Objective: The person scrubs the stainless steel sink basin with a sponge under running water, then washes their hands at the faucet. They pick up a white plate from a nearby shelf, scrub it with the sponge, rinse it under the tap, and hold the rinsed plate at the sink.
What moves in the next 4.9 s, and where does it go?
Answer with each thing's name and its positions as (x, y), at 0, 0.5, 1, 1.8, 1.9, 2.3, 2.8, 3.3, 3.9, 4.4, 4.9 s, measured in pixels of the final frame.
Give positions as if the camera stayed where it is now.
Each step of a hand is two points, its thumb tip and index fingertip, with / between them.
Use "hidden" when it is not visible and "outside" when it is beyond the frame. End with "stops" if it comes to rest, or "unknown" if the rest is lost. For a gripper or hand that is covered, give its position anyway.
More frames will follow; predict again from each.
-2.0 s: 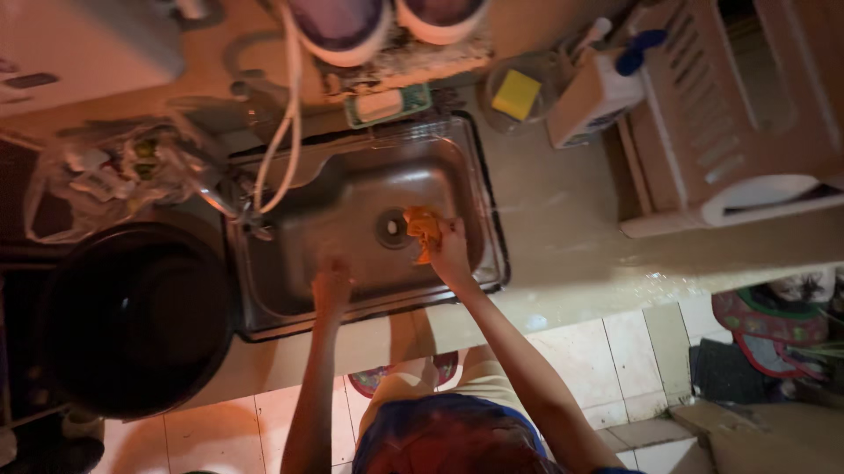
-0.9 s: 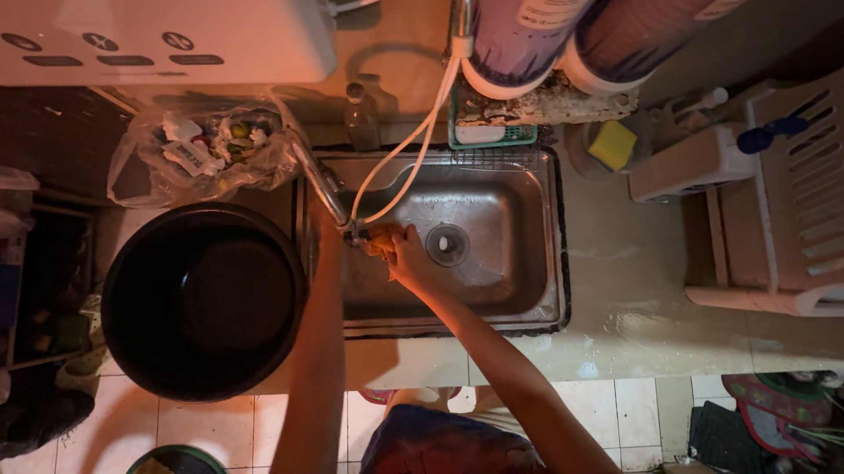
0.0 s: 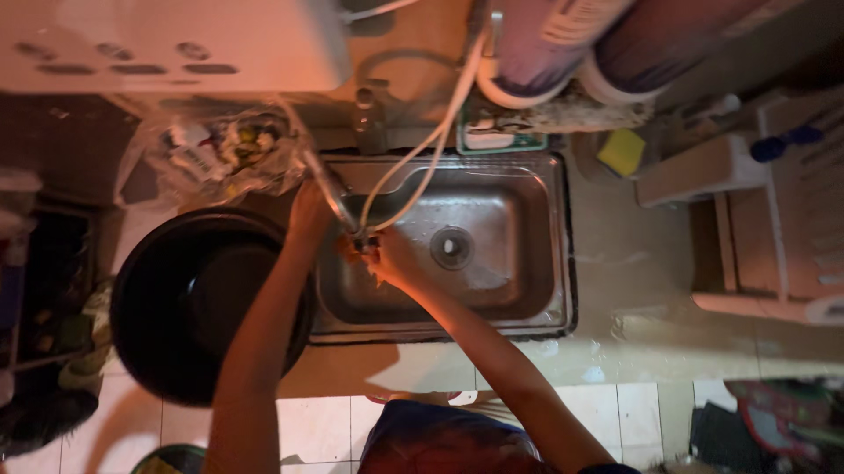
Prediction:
orange cleaning cloth: (356, 249) (400, 252) (600, 265) (558, 257) (560, 265) (707, 322) (606, 310) (701, 330) (630, 384) (473, 296) (526, 318)
left hand: (329, 195)/(331, 183) (349, 191)/(352, 182) (396, 244)/(394, 235) (545, 286)/(543, 280) (553, 288)/(550, 282) (591, 313)/(586, 307) (585, 326)/(582, 319) (590, 329)/(587, 324) (530, 338)/(530, 335) (472, 327)/(476, 322) (457, 318)/(459, 314)
right hand: (366, 254)/(367, 234) (412, 260)/(412, 243) (612, 275)/(618, 266) (559, 275)/(571, 251) (571, 277)/(578, 255) (706, 344)/(724, 326) (594, 330)/(614, 308) (699, 353)/(715, 338) (595, 396)/(640, 385) (477, 316)/(497, 297) (515, 342)/(532, 318)

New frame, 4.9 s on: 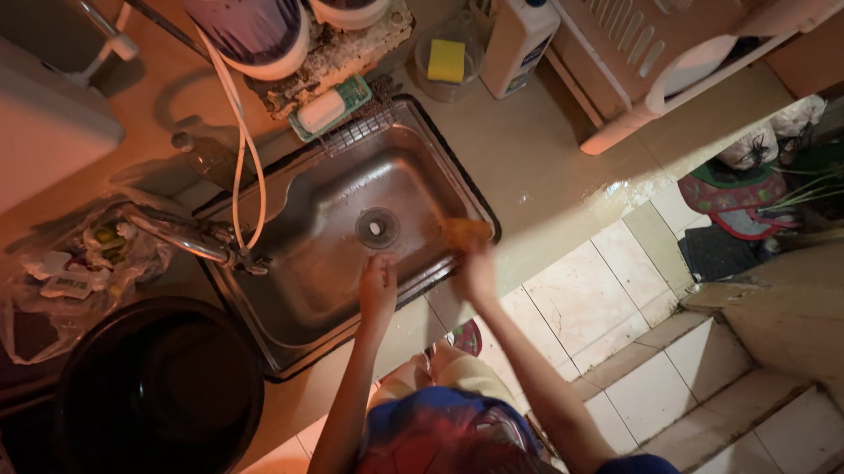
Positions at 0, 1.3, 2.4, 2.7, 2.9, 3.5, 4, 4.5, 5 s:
orange cleaning cloth: (466, 234) (353, 270) (434, 118) (417, 121) (391, 193) (456, 213) (338, 267) (301, 264) (290, 267)
left hand: (391, 262)/(393, 258) (339, 282)/(341, 278) (376, 236)/(374, 232) (381, 231)/(380, 229) (388, 230)/(386, 221) (368, 259)/(370, 256) (292, 304)/(294, 308) (261, 284)/(262, 283) (242, 223)/(240, 229)
right hand: (468, 259)/(470, 231) (371, 277)/(371, 255) (411, 154)/(428, 115) (408, 147)/(407, 122) (399, 192)/(386, 168) (462, 220)/(455, 203) (348, 274)/(342, 257) (309, 271)/(309, 258) (298, 277)/(290, 259)

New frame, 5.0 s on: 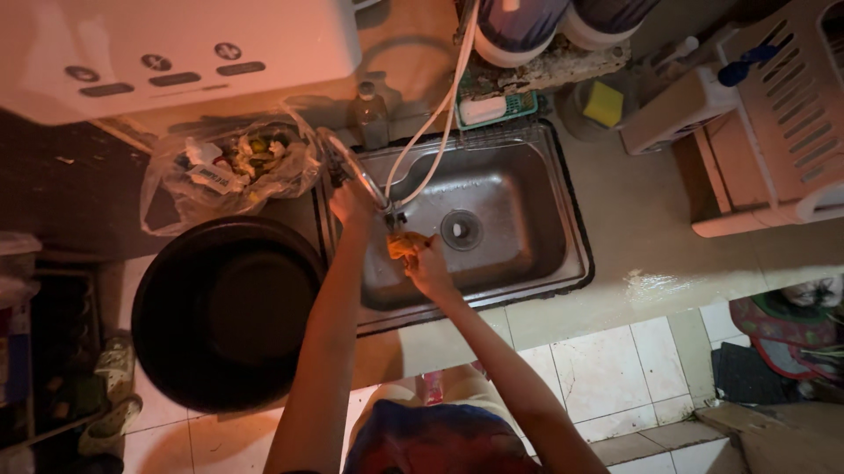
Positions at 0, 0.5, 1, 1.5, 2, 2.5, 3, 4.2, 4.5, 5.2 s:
orange cleaning cloth: (405, 245) (384, 243) (445, 233) (554, 150) (571, 256) (412, 292) (402, 299) (414, 276) (416, 276) hidden
left hand: (363, 189)/(358, 194) (364, 202)/(364, 209) (389, 213)/(396, 217) (432, 212)/(441, 213) (411, 219)/(420, 223) (374, 233)/(386, 238) (385, 228)/(393, 228) (397, 237)/(402, 233) (417, 229)/(416, 231) (442, 229)/(437, 232)
right hand: (410, 256)/(407, 237) (385, 254)/(381, 240) (447, 242)/(442, 224) (556, 171)/(550, 162) (570, 278)/(563, 259) (412, 310)/(410, 295) (418, 321)/(408, 300) (412, 265)/(405, 253) (414, 276)/(407, 260) (444, 280)/(437, 276)

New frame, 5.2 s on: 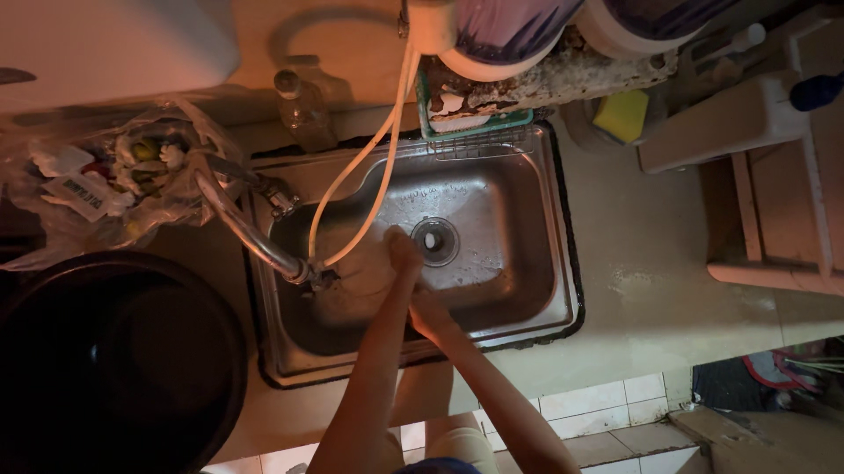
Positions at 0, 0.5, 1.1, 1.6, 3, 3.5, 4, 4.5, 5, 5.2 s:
orange cleaning cloth: hidden hidden (462, 219) (463, 265) hidden (361, 240) (411, 194) (499, 167) (482, 219) (485, 211)
clear round drain cover with white knob: (431, 241) (438, 240) (397, 222) (372, 263) (349, 306) (335, 308) (359, 291) (371, 278) (381, 274) (378, 284)
left hand: (414, 238)/(408, 242) (428, 234)/(424, 236) (375, 243)/(375, 244) (354, 280)/(354, 284) (331, 325)/(329, 329) (319, 327)/(319, 331) (343, 311)/(342, 313) (356, 297)/(353, 300) (364, 292)/(359, 296) (362, 303)/(354, 303)
right hand: (410, 305)/(403, 299) (402, 309)/(397, 292) (467, 228)/(470, 218) (452, 266)/(459, 258) (344, 307)/(339, 302) (343, 251)/(343, 243) (411, 206)/(417, 198) (508, 155)/(503, 151) (513, 213)/(517, 210) (490, 216)/(495, 206)

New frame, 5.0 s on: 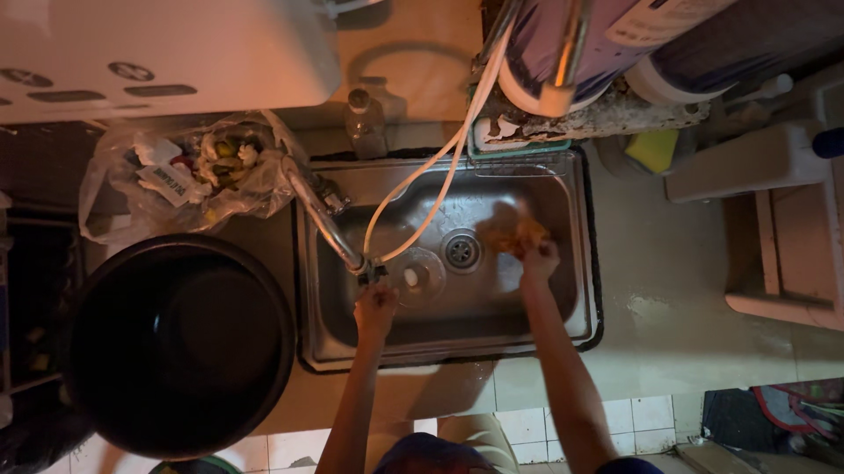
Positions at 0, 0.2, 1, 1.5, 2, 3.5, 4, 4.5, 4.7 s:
orange cleaning cloth: (512, 234) (515, 228) (532, 255) (529, 273) (408, 291) (400, 267) (374, 276) (386, 283) (390, 276)
clear round drain cover with white knob: (413, 276) (410, 286) (451, 268) (455, 256) stops
left hand: (396, 292)/(390, 295) (392, 302)/(385, 302) (432, 278)/(426, 279) (442, 260)/(434, 259) (386, 264)/(382, 256) (387, 256)/(381, 256) (372, 253)/(351, 235) (379, 253)/(366, 240) (390, 262)/(382, 244)
right hand: (542, 233)/(546, 230) (520, 232)/(525, 224) (537, 264)/(544, 253) (535, 282)/(544, 272) (414, 288)/(418, 275) (405, 239)/(400, 244) (384, 247)/(372, 248) (388, 245)/(364, 253) (388, 241)/(373, 245)

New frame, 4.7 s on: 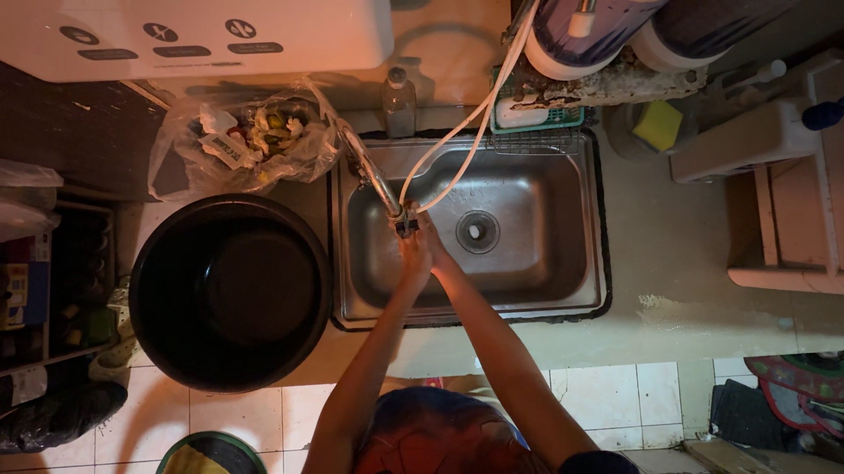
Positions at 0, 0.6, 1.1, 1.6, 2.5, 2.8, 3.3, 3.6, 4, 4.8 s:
orange cleaning cloth: (419, 240) (431, 221) (437, 121) (445, 114) stops
white soap bar: (522, 116) (522, 116) (522, 116) (522, 116) (522, 116) (515, 115) (515, 109) (520, 101) (456, 199) (404, 246)
left hand: (418, 227)/(410, 213) (419, 220)/(421, 218) (414, 228)/(414, 219) (411, 233)/(409, 224) (410, 221)/(411, 213) (416, 215)/(426, 217) (415, 219)/(421, 219) (412, 218)/(420, 220) (398, 223)/(405, 223) (393, 218)/(398, 210)
right hand: (418, 208)/(404, 212) (447, 193)/(431, 191) (449, 118)/(439, 117) (441, 158)/(445, 150) (506, 120)/(512, 121) (506, 124)/(513, 112) (502, 110)/(508, 99) (509, 98)/(516, 82) (453, 195)/(450, 182) (407, 239)/(403, 230)

